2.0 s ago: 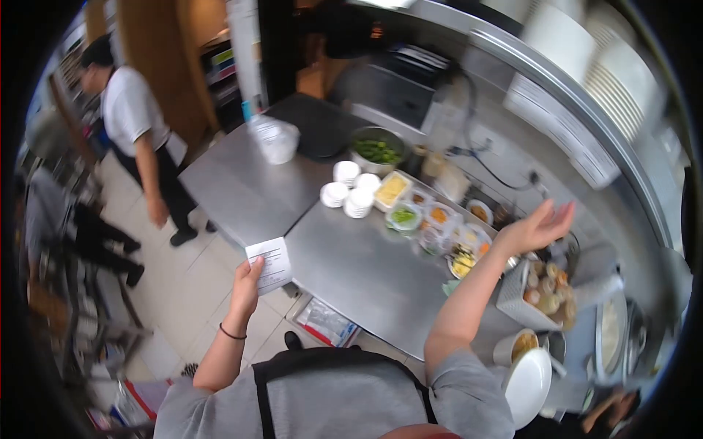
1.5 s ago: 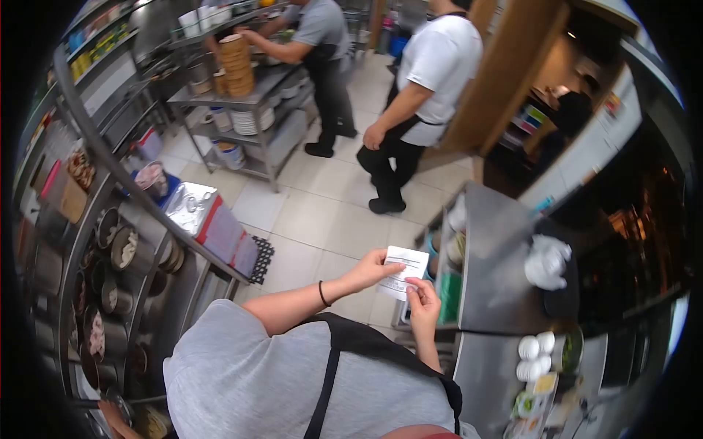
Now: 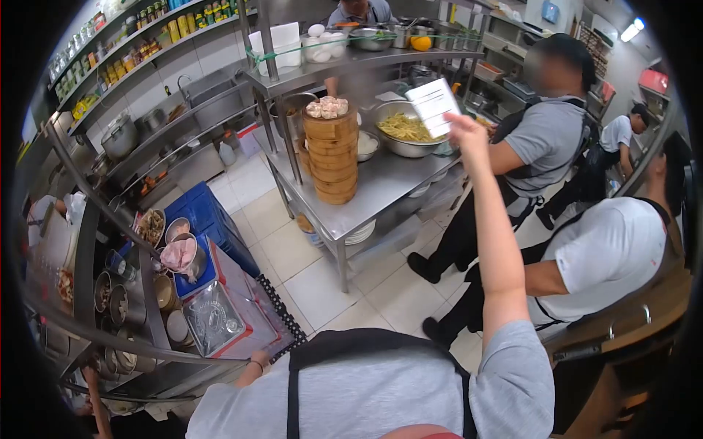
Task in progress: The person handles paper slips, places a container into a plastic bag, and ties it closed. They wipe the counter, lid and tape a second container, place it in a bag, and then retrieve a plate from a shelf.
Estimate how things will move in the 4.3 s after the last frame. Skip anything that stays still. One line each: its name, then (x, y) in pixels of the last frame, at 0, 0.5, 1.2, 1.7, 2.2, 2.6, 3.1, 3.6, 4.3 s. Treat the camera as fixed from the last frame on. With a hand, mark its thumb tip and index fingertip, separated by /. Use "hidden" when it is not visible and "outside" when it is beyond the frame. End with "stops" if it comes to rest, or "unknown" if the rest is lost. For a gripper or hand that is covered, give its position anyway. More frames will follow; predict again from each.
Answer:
white paper order slip: (434, 106) (466, 19) outside hidden hidden hidden hidden hidden hidden
left hand: (274, 351)/(268, 348) (298, 320)/(296, 323) (334, 304)/(333, 309) (365, 325)/(361, 329) (354, 361)/(354, 362) outside unknown
right hand: (450, 124)/(445, 112) (466, 30)/(466, 24) (439, 2)/outside (439, 36)/(443, 33) (303, 153)/(295, 150) (308, 397)/(304, 398) (244, 412)/(240, 406) outside unknown

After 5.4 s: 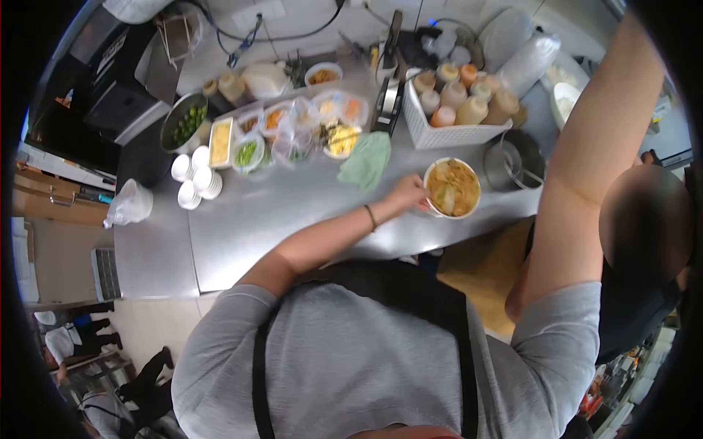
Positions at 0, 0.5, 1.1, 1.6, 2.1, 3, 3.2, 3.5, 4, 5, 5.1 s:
white paper tub of noodles: hidden (280, 220) (257, 223) (253, 227) (251, 226) (251, 226) (251, 226) (238, 226) (236, 213) (233, 198) (232, 198)
clear round plastic lid: hidden (349, 150) (294, 161) (259, 222) (250, 226) (252, 223) (252, 223) (239, 223) (230, 209) (231, 195) (231, 195)
green cleaning cloth: (366, 160) (366, 160) (366, 160) (366, 160) (366, 160) (366, 160) (366, 160) (370, 152) (285, 190) (309, 194) (305, 197)

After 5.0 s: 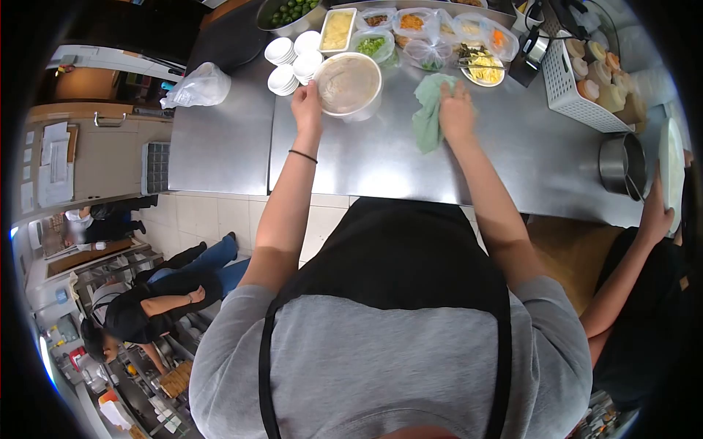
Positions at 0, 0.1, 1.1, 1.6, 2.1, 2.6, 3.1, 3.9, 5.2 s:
green cleaning cloth: (431, 111) (424, 113) (422, 123) (328, 175) (557, 213) (537, 170) stops
strip of clear tape: hidden hidden hidden hidden hidden hidden (520, 116) (363, 89) (357, 96)
left hand: (309, 80)/(315, 86) (308, 85)/(314, 91) (231, 161)/(238, 159) (228, 158)/(236, 156) (348, 163)/(353, 163) (524, 75)/(527, 82) (535, 67)/(531, 71) (311, 55)/(285, 39) (462, 44)/(463, 42)
right hand: (443, 98)/(448, 81) (430, 101)/(431, 82) (406, 129)/(407, 120) (336, 185)/(324, 181) (557, 225)/(560, 212) (542, 55)/(539, 58) (512, 157)/(513, 154) (380, 116)/(392, 117) (543, 66)/(545, 64)

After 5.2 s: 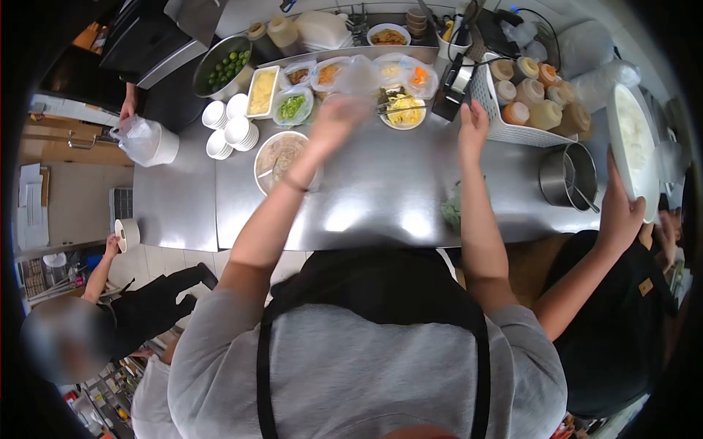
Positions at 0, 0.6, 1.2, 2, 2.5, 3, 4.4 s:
white paper tub of noodles: (285, 164) (285, 164) (285, 164) (295, 162) (256, 157) stops
clear round plastic lid: (282, 162) (282, 162) (282, 162) (294, 160) (253, 156) stops
white paper bowl of stew with egg: (127, 234) (127, 234) (127, 234) (127, 234) (127, 234) (124, 215) (325, 200)
strip of clear tape: hidden (426, 162) (286, 166) (290, 160) hidden hidden hidden
left hand: (361, 106)/(364, 100) (455, 99)/(449, 103) (259, 105)/(260, 89) (285, 142)/(290, 139) (170, 192)/(175, 194) (142, 209)/(140, 203) (307, 180)/(311, 182)
right hand: (461, 102)/(464, 98) (423, 199)/(420, 197) (308, 218)/(308, 219) (298, 196)/(303, 188) (324, 184)/(329, 172) (315, 156)/(319, 145) (553, 33)/(560, 18)

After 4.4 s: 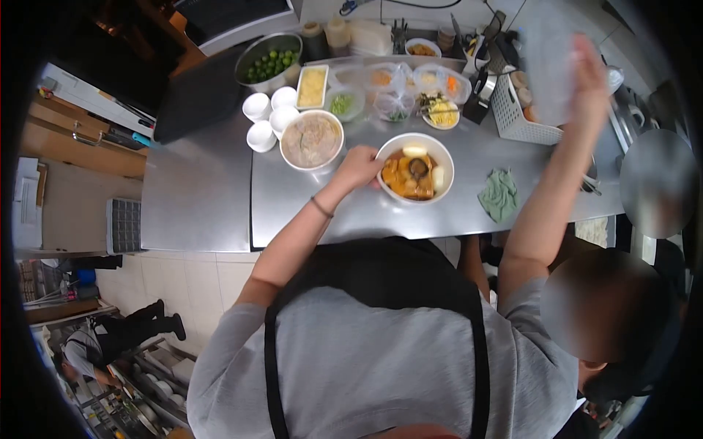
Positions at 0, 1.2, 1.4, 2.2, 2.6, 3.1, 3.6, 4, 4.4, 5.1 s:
clear round plastic lid: (547, 64) (414, 149) (414, 148) (424, 152) (424, 152) (410, 155) (414, 160) (414, 160) (414, 160) (417, 170)
strip of clear tape: hidden hidden hidden (482, 137) (477, 158) (410, 158) (427, 156) hidden hidden hidden
strip of clear tape: hidden hidden hidden hidden hidden hidden hidden hidden (478, 157) (422, 167)
left hand: (384, 158)/(383, 162) (407, 115)/(399, 129) (406, 116)/(399, 127) (488, 99)/(485, 107) (473, 100)/(469, 92) (389, 133)/(387, 132) (394, 139)/(391, 133) (481, 105)/(482, 109) (481, 115)/(472, 112) (418, 135)/(417, 134)
right hand: (578, 50)/(578, 41) (433, 125)/(433, 139) (433, 125)/(434, 138) (486, 165)/(481, 165) (481, 195)/(480, 196) (431, 182)/(437, 179) (470, 133)/(473, 123) (498, 95)/(494, 94) (487, 186)/(485, 184) (427, 200)/(430, 203)

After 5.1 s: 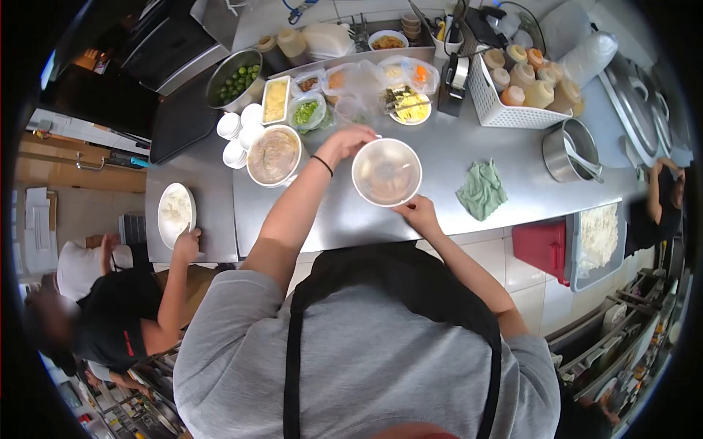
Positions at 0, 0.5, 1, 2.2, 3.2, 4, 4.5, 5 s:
white paper bowl of stew with egg: (387, 172) (381, 176) (359, 180) (328, 197) stops
clear round plastic lid: (387, 171) (381, 175) (359, 179) (327, 195) stops
clear plastic bag: hidden hidden hidden (433, 73) (346, 148) (330, 181) (319, 143) (282, 140)
left hand: (379, 136)/(380, 135) (366, 145)/(369, 148) (334, 173)/(328, 172) (400, 192)/(378, 135) (257, 172)/(274, 178) (310, 151)/(306, 128) (285, 171)/(282, 141) (220, 162)/(222, 144)
right hand: (393, 204)/(399, 206) (409, 194)/(419, 186) (574, 13)/(577, 14) (552, 114)/(540, 92) (457, 112)/(450, 79) (351, 170)/(340, 161) (342, 144)/(347, 140) (330, 104)/(337, 96)

